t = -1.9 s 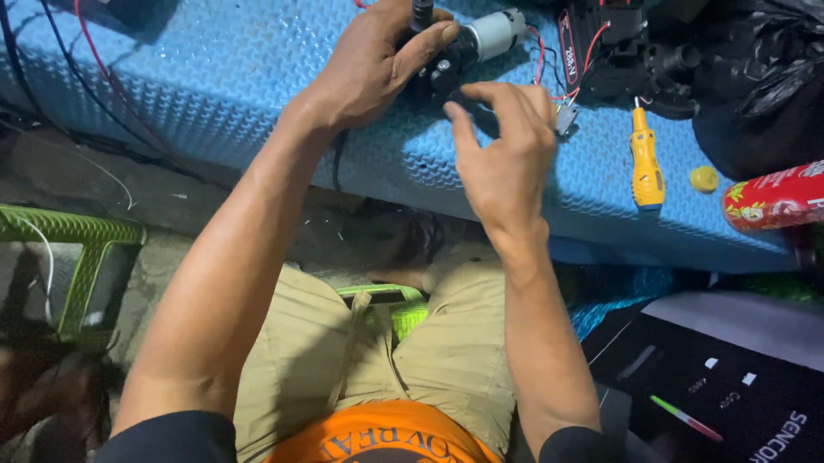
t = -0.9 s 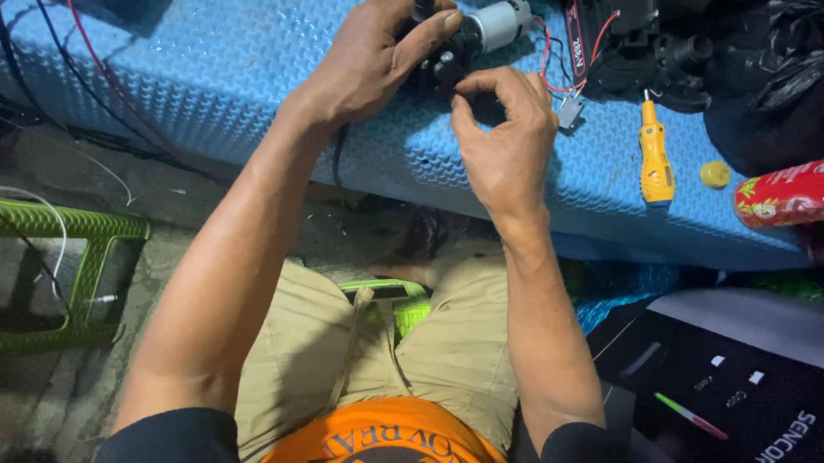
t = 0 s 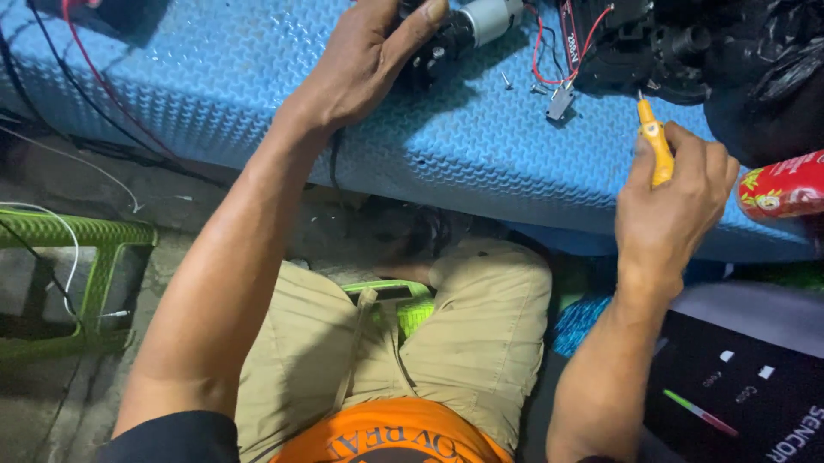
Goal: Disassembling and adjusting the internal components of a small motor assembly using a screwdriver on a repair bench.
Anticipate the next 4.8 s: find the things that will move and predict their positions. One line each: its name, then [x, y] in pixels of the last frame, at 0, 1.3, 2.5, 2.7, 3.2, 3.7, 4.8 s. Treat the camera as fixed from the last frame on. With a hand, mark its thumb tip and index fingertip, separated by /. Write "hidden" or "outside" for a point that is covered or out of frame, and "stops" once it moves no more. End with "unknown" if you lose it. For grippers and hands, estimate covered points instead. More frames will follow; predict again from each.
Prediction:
yellow-handled screwdriver: [654, 139] [461, 170] [472, 155] [463, 150] [482, 164] [500, 163] [479, 160]
silver motor with black pump body: hidden [449, 36] [441, 34] [438, 30] [453, 59] [459, 32] [450, 32]
square black pump cover: hidden [420, 76] [425, 76] [422, 73] [429, 98] [429, 76] [428, 74]
right hand: [643, 144]/[666, 128] [463, 178]/[475, 146] [483, 160]/[456, 115] [483, 154]/[470, 113] [478, 171]/[470, 139] [503, 172]/[493, 138] [502, 180]/[512, 173]

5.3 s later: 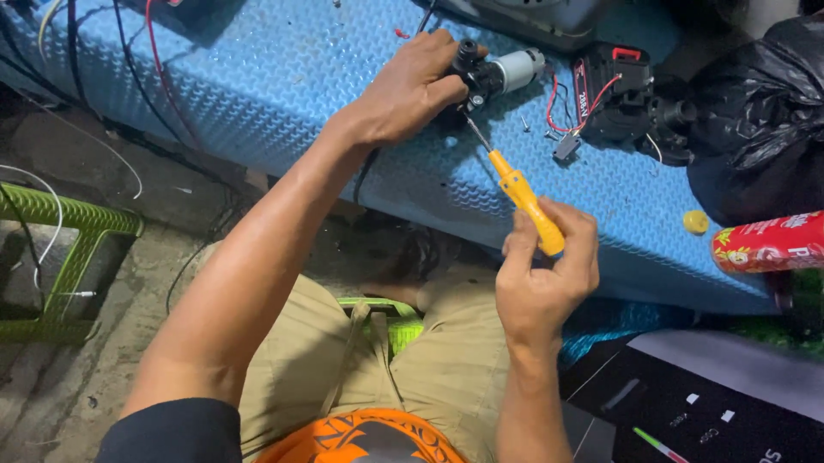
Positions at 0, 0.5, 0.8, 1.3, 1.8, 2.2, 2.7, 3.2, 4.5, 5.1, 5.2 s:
yellow-handled screwdriver: [518, 189] [514, 187] [516, 187] [514, 187] [515, 186] [515, 188] [518, 187] [516, 190] [649, 193] [636, 185] [636, 185]
left hand: [467, 81]/[486, 55] [471, 81]/[477, 70] [471, 82]/[473, 70] [471, 81]/[484, 60] [469, 82]/[486, 58] [469, 80]/[486, 55] [468, 79]/[486, 57] [467, 79]/[485, 57] [455, 76]/[484, 55] [455, 72]/[480, 65] [455, 72]/[466, 77]
right hand: [530, 212]/[541, 207] [539, 214]/[541, 206] [518, 214]/[533, 202] [521, 216]/[524, 208] [519, 217]/[532, 208] [535, 217]/[538, 207] [533, 213]/[539, 205] [537, 217]/[538, 205] [653, 210]/[668, 205] [490, 148]/[506, 136] [466, 132]/[480, 120]

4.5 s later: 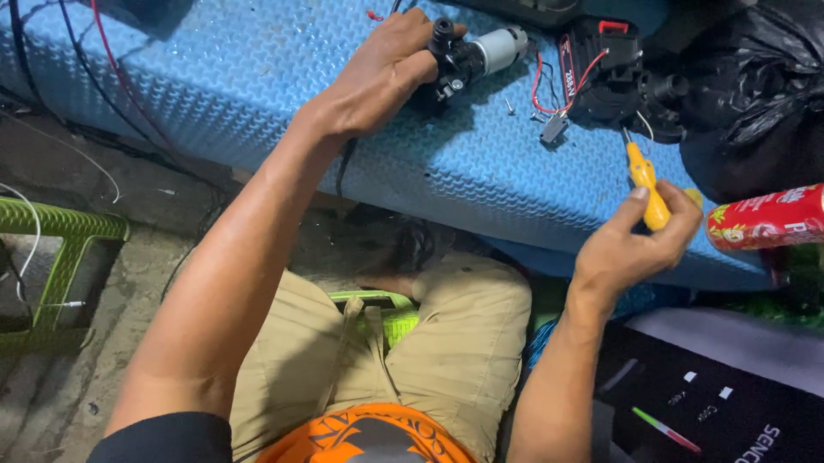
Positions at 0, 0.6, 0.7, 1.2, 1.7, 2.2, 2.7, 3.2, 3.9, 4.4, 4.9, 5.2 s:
small metal screw: [440, 96] [440, 96] [440, 96] [442, 96] [441, 95] [442, 97] [441, 97] [444, 96] [443, 98] [522, 93] hidden hidden
left hand: [433, 59]/[464, 35] [433, 54]/[460, 45] [433, 55]/[446, 60] [433, 54]/[421, 67] [434, 51]/[420, 67] [434, 53]/[424, 68] [434, 51]/[424, 68] [436, 51]/[427, 68] [436, 50]/[426, 68] [436, 54]/[427, 67] [435, 52]/[426, 66] [445, 55]/[436, 67]
right hand: [647, 192]/[663, 186] [473, 135]/[489, 122] [446, 120]/[459, 106] [445, 98]/[442, 95] [442, 103]/[442, 91] [443, 102]/[441, 87] [443, 100]/[440, 97] [443, 99]/[447, 88] [446, 102]/[443, 97] [517, 97]/[520, 85] [466, 109]/[482, 73] [431, 108]/[453, 70]

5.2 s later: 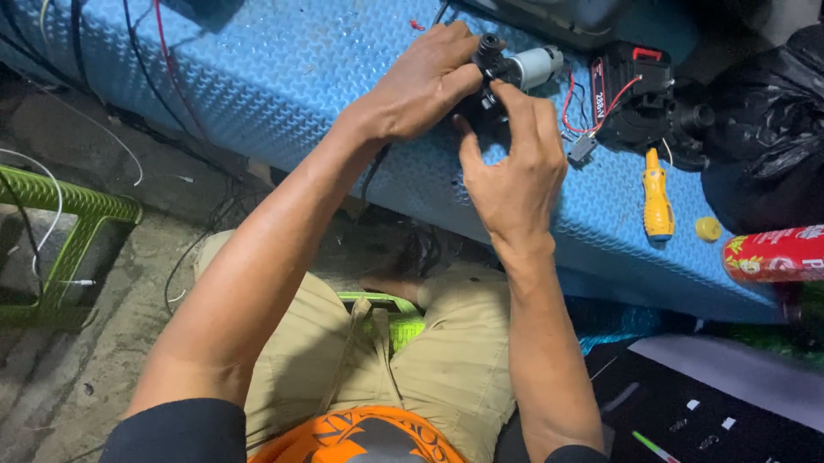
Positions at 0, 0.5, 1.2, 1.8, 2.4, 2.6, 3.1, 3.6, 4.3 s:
square black pump cover: [480, 107] [483, 115] [487, 117] [490, 113] [491, 115] [501, 119] [514, 114] [520, 114] [525, 115]
left hand: [484, 69]/[473, 80] [497, 74]/[475, 80] [492, 74]/[489, 73] [494, 66]/[471, 82] [494, 69]/[484, 79] [494, 65]/[479, 79] [496, 52]/[457, 75] [491, 43]/[480, 56] [490, 47]/[500, 35]
right hand: [467, 119]/[494, 84] [462, 119]/[491, 85] [466, 121]/[488, 91] [468, 118]/[500, 89] [466, 120]/[501, 96] [474, 125]/[512, 98] [489, 128]/[537, 97] [502, 131]/[549, 97] [505, 135]/[558, 100]

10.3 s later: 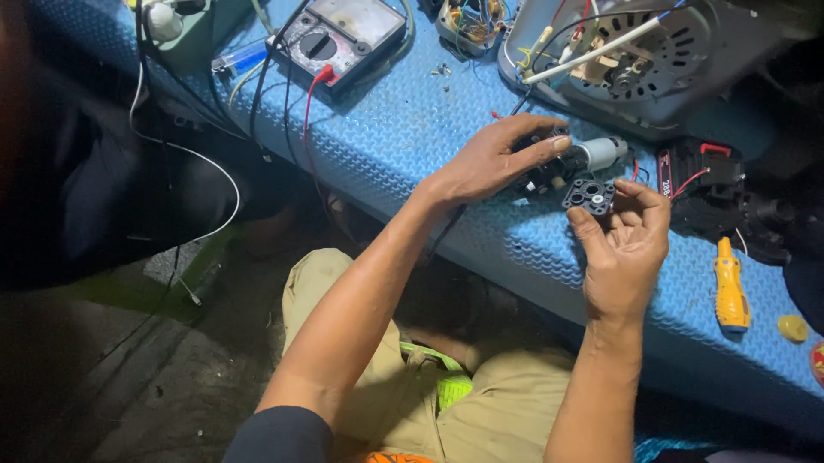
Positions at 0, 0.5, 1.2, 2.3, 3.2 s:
silver motor with black pump body: [573, 158] [573, 157] [576, 156] [580, 148] [587, 140]
left hand: [566, 146]/[570, 125] [566, 145]/[571, 124] [566, 143]/[562, 147] [564, 138]/[563, 136] [572, 132]/[565, 141]

